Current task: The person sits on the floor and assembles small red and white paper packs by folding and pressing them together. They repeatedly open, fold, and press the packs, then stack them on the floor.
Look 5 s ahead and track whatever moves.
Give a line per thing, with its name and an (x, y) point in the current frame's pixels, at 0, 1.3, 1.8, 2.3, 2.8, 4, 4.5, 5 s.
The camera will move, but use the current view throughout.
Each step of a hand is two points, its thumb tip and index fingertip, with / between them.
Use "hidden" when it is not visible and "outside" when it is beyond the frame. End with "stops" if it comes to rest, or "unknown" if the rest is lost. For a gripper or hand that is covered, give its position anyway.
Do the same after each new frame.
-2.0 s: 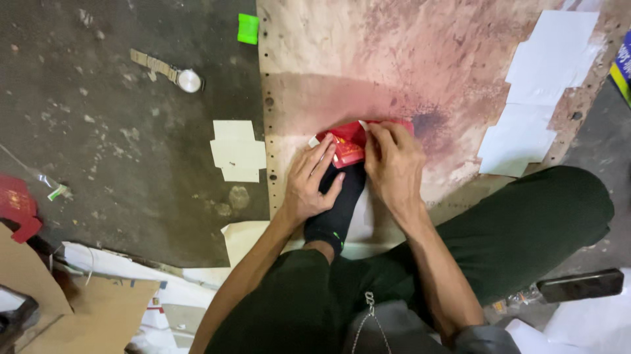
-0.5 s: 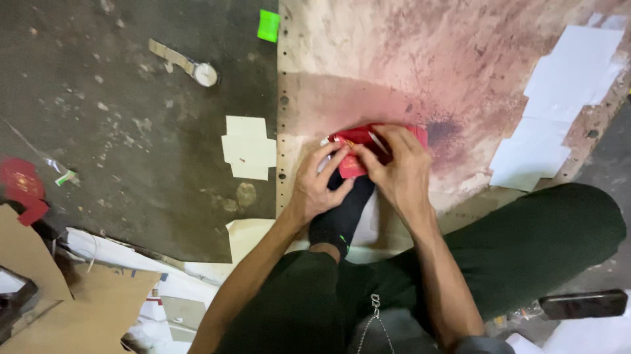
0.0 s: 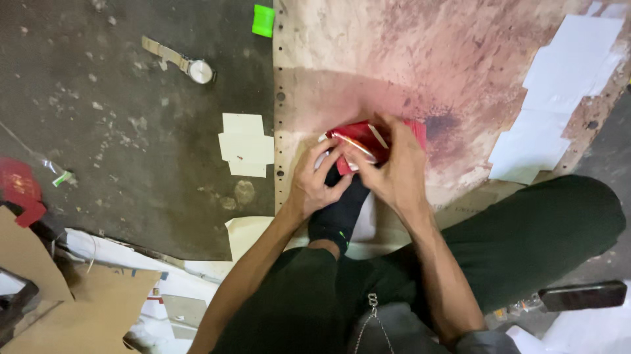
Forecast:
red folded paper pack bundle: (375, 144) (376, 144) (382, 135) (382, 133) (383, 131) (371, 159) (384, 137) (375, 145)
left hand: (349, 169)/(342, 138) (349, 167)/(340, 136) (346, 167)/(338, 139) (362, 122)/(349, 106) (373, 139)/(358, 108) (373, 172)/(380, 162) (372, 159)/(392, 103) (383, 165)/(367, 113)
right hand: (354, 142)/(383, 111) (350, 147)/(373, 121) (348, 150)/(365, 122) (361, 156)/(368, 137) (415, 137)/(425, 129) (411, 148)/(404, 130) (333, 193)/(379, 132) (406, 174)/(428, 103)

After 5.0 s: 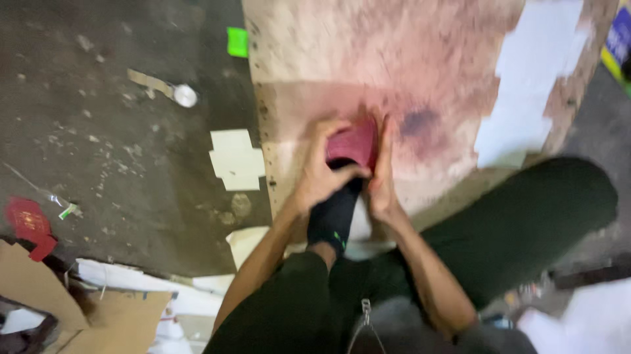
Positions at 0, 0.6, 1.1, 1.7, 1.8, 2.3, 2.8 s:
red folded paper pack bundle: (353, 146) (358, 151) (357, 140) (349, 104) (363, 88) (365, 131) (399, 122)
left hand: (365, 164)/(343, 116) (345, 141)/(345, 127) (347, 153)/(344, 133) (355, 107)/(340, 93) (355, 102)/(342, 86) (354, 138)/(355, 112) (377, 147)/(383, 117)
right hand: (381, 169)/(397, 100) (348, 182)/(384, 135) (378, 147)/(379, 119) (347, 118)/(378, 74) (308, 162)/(360, 101) (381, 123)/(397, 92) (405, 116)/(447, 69)

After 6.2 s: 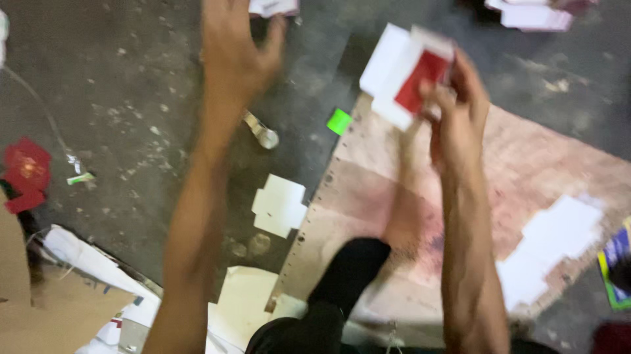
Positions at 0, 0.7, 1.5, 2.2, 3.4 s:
stack of white and red pack blanks: (407, 75) (438, 218) (443, 209) (438, 235) (468, 248)
right hand: (427, 86)/(449, 50) (431, 216)/(484, 206) (426, 223)/(446, 213) (460, 252)/(456, 248) (476, 260)/(485, 264)

